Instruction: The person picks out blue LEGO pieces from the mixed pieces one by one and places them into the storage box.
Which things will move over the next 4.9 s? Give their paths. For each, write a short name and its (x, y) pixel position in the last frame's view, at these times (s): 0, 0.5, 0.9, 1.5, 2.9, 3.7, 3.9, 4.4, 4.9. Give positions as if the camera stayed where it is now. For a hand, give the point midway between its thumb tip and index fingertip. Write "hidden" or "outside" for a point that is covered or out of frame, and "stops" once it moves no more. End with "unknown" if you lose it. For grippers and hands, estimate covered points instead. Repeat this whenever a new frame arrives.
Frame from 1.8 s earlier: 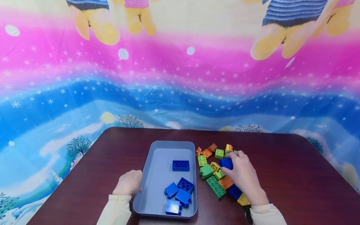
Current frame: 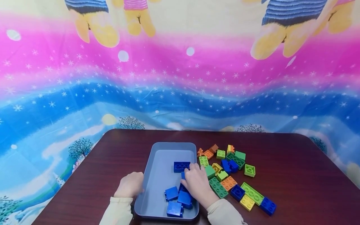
small blue brick: (237, 193) (237, 193) (237, 193) (237, 193) (212, 175) (174, 179) (172, 181) (172, 181) (175, 182)
right hand: (185, 178) (186, 178) (204, 182) (232, 191) (209, 174) (171, 185) (170, 186) (169, 188) (177, 181)

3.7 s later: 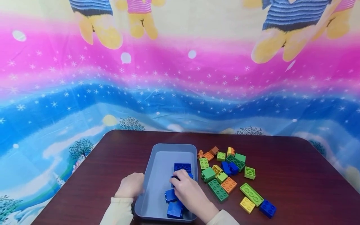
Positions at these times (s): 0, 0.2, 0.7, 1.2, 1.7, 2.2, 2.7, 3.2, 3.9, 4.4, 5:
blue rectangular brick: (226, 168) (226, 168) (226, 168) (226, 168) (226, 168) (226, 168) (226, 168) (225, 166) (219, 159) (198, 157) (186, 161)
right hand: (172, 186) (170, 187) (170, 189) (178, 182) (216, 163) (225, 166) (227, 170) (228, 173) (222, 163) (201, 159) (191, 159)

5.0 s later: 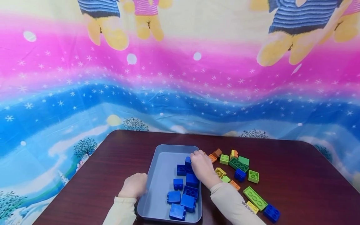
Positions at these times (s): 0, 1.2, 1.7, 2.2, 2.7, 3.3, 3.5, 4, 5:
small blue square brick: (240, 176) hidden hidden hidden hidden (194, 162) (191, 169) (191, 170) (194, 171)
right hand: (194, 161) (219, 166) (237, 171) (236, 171) (228, 165) (195, 164) (192, 169) (192, 174) (230, 186)

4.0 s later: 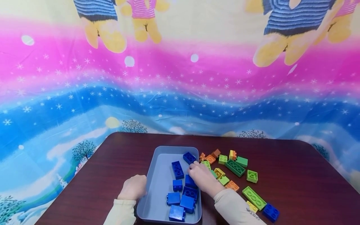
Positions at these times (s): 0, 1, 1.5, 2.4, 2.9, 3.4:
blue studded brick: (271, 212) (271, 212) (271, 212) (238, 185) (192, 166) hidden
right hand: (191, 175) (228, 187) unknown

